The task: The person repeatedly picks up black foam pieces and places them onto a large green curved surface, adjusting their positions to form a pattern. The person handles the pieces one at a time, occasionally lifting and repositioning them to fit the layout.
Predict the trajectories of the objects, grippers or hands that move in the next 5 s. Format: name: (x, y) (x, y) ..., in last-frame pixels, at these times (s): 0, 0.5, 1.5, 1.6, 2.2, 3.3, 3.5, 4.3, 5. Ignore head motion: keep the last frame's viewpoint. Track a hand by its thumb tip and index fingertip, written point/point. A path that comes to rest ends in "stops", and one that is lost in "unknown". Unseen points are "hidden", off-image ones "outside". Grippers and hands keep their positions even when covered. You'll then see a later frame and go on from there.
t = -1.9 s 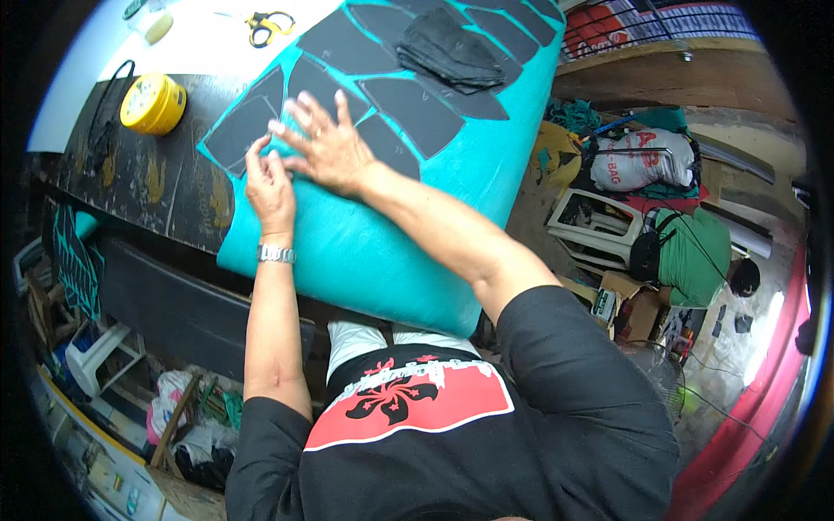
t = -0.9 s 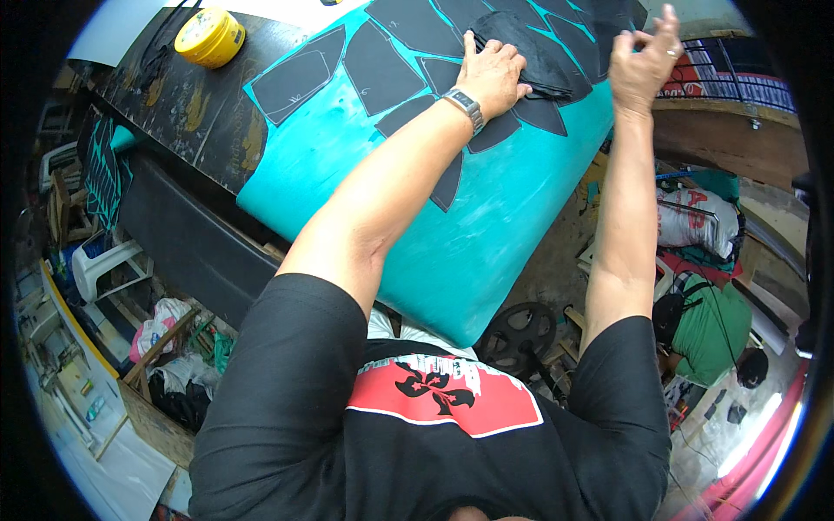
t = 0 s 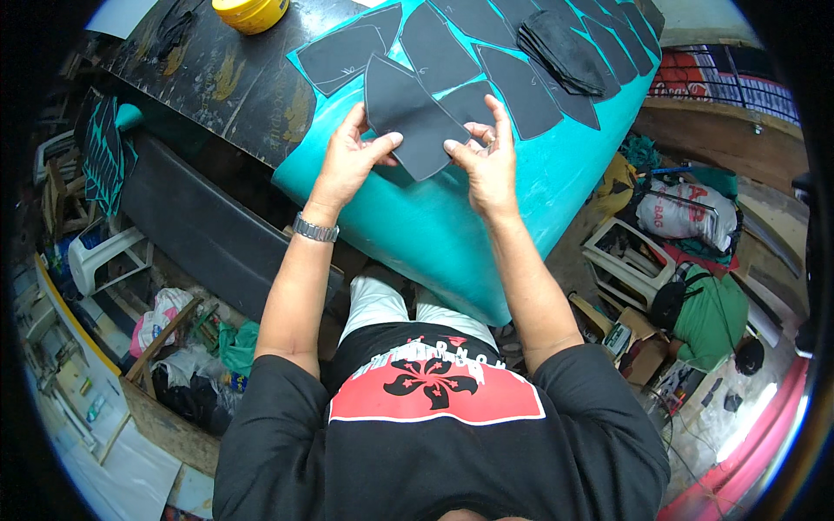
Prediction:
black foam pattern piece: hidden hidden hidden hidden hidden hidden hidden (615, 57) (487, 240)
left hand: (397, 131)/(390, 101) (379, 98)/(364, 81) (394, 113)/(381, 93) (396, 112)/(381, 91) (409, 185)/(409, 146) (422, 170)/(408, 148) (516, 139)/(510, 118) (559, 77)/(552, 54) (480, 223)/(485, 207)
right hand: (443, 144)/(491, 96) (432, 148)/(480, 104) (439, 143)/(474, 105) (439, 141)/(470, 102) (425, 117)/(457, 62) (561, 63)/(578, 19) (559, 61)/(560, 21) (632, 56)/(668, 43) (521, 247)/(552, 181)

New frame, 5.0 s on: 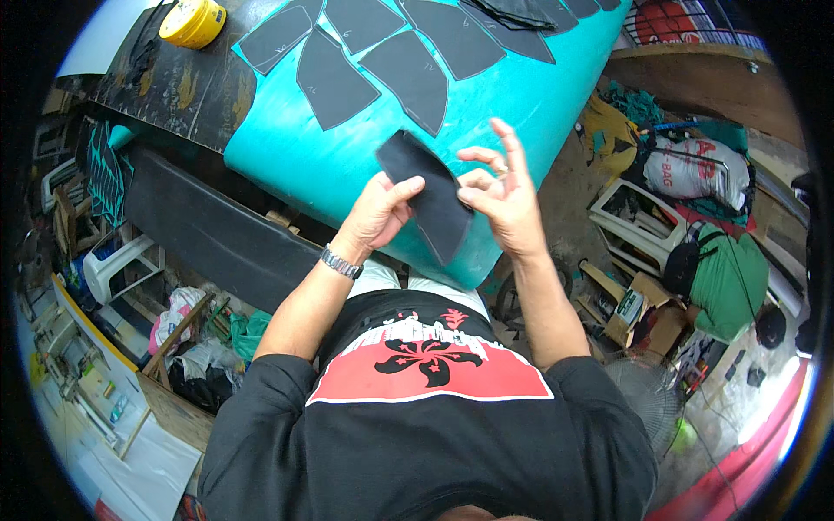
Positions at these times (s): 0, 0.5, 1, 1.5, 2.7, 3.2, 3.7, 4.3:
black foam pattern piece: (427, 193) (395, 145) (374, 161) (341, 169) (324, 126) (326, 118) stops
left hand: (417, 176)/(429, 161) (373, 147)/(378, 143) (357, 182)/(364, 164) (314, 177)/(325, 163) (292, 127)/(292, 117) (293, 104)/(257, 85) stops
right hand: (459, 195)/(494, 122) (420, 180)/(464, 123) (384, 173)/(435, 100) (336, 171)/(378, 83) (334, 150)/(359, 89) (336, 136)/(359, 83) stops

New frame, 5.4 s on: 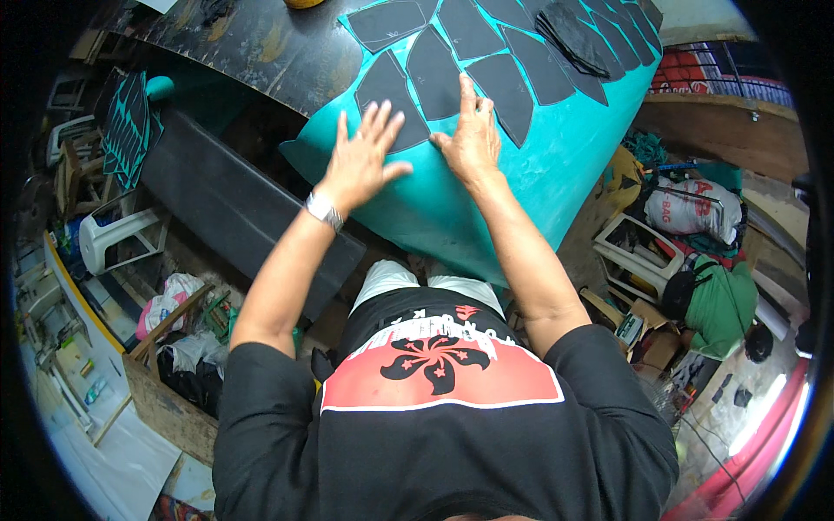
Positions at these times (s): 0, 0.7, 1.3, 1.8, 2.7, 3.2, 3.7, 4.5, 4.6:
black foam pattern piece: hidden hidden hidden hidden (576, 7) (625, 27) (659, 46) (530, 105) (530, 103)
large green sheet: (502, 150) (492, 128) (510, 116) (525, 102) (524, 124) stops
left hand: (407, 167)/(401, 114) (437, 201)/(411, 142) (446, 160)/(427, 104) unknown
right hand: (430, 131)/(465, 74) (347, 41)/(358, 5) (582, 43)/(595, 15) (585, 27)/outside (583, 21)/(614, 8) (638, 25)/(678, 32) (704, 68)/(733, 56) (550, 116)/(592, 93) (550, 115)/(591, 94)

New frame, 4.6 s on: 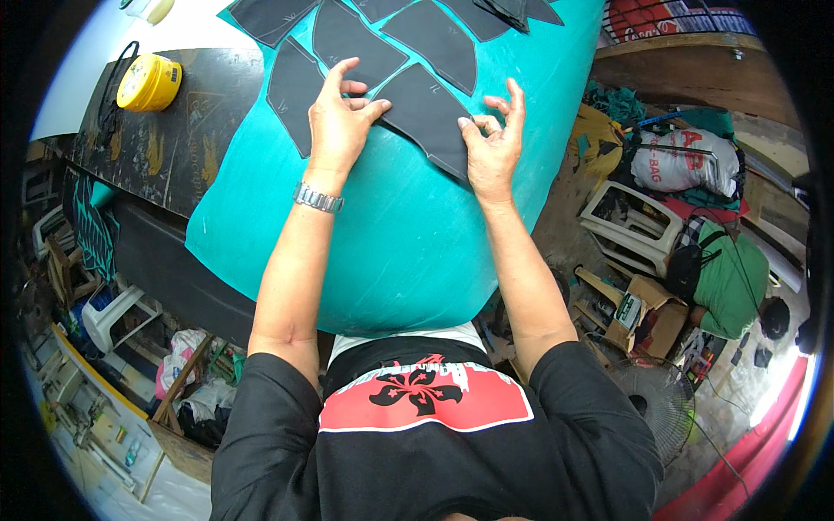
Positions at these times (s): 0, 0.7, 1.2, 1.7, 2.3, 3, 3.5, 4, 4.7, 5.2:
left hand: (387, 105)/(358, 62) (376, 99)/(347, 57) (382, 97)/(363, 57) (388, 97)/(375, 59) (436, 135)/(432, 82) (397, 123)/(386, 77) (405, 131)/(395, 84) (412, 138)/(395, 82) (503, 34)/(500, 13) (506, 33)/(494, 4)
right hand: (458, 124)/(508, 80) (453, 122)/(501, 85) (456, 121)/(508, 87) (460, 115)/(516, 86) (461, 119)/(512, 72) (443, 38)/(477, 0) (403, 27)/outside outside (485, 2)/outside (625, 0)/outside

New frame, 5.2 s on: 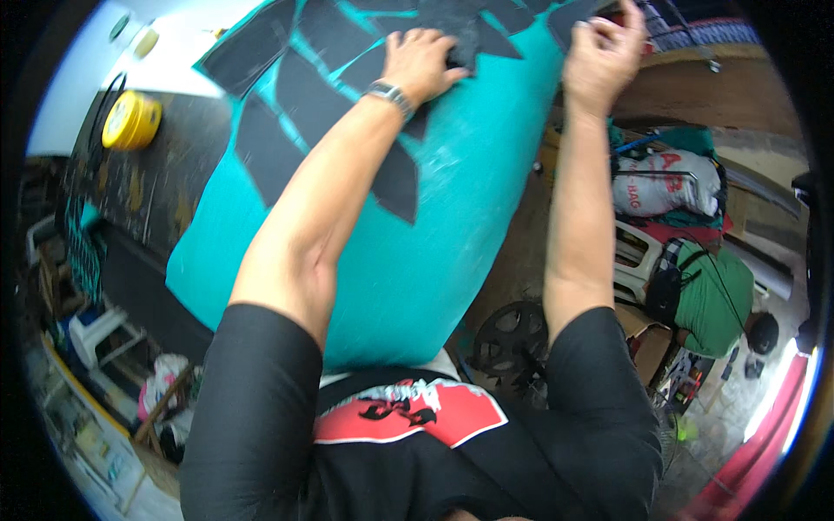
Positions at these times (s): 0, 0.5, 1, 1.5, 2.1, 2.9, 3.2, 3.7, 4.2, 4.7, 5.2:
black foam pattern piece: (396, 182) (396, 182) (396, 182) (396, 182) (396, 182) (396, 182) (396, 182) (396, 182) (396, 182) (385, 159) (361, 157)
black foam pattern piece: (573, 22) (256, 238) (297, 220) (336, 216) (340, 216) (340, 220) (343, 218) (350, 222) (348, 228) stops
left hand: (463, 72)/(453, 42) (216, 220)/(257, 203) (279, 214)/(272, 191) (310, 202)/(295, 173) (310, 204)/(300, 177) (309, 209)/(301, 183) (316, 205)/(328, 175) (367, 244)/(351, 181) (368, 256)/(347, 193) (372, 223)/(339, 165) (364, 229)/(339, 176)
right hand: (581, 25)/(629, 1) (312, 258)/(340, 203) (352, 240)/(385, 201) (385, 235)/(420, 205) (387, 232)/(425, 201) (382, 238)/(418, 207) (379, 232)/(418, 195) (390, 233)/(439, 178) (358, 164)/(347, 107) (332, 137)/(357, 80) (353, 131)/(366, 79)

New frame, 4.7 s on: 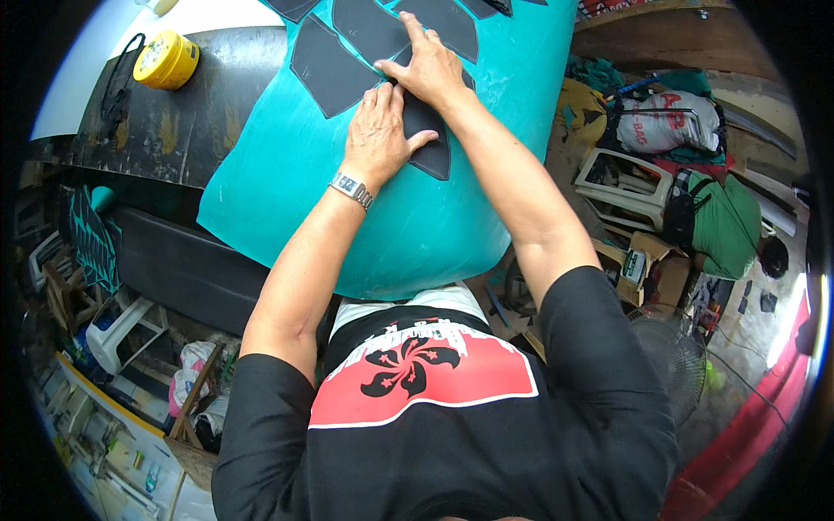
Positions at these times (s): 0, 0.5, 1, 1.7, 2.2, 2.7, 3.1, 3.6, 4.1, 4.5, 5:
black foam pattern piece: (443, 76) (421, 74) (444, 102) (433, 87) (436, 94) (448, 103) (444, 94) (446, 98) (440, 65) stops
left hand: (434, 134)/(399, 83) (425, 141)/(400, 92) (427, 130)/(402, 88) (424, 129)/(408, 98) (422, 127)/(404, 98) (421, 126)/(405, 95) (421, 126)/(406, 94) (421, 124)/(406, 90) (421, 126)/(404, 93) (418, 127)/(408, 96) (416, 127)/(407, 100)
right hand: (386, 61)/(410, 11) (407, 55)/(421, 9) (399, 79)/(357, 53) (395, 53)/(384, 6) (398, 75)/(377, 31) (399, 70)/(356, 63) (399, 69)/(359, 52) (402, 69)/(385, 26) (406, 67)/(383, 14) (414, 93)/(404, 47) (402, 109)/(395, 67)

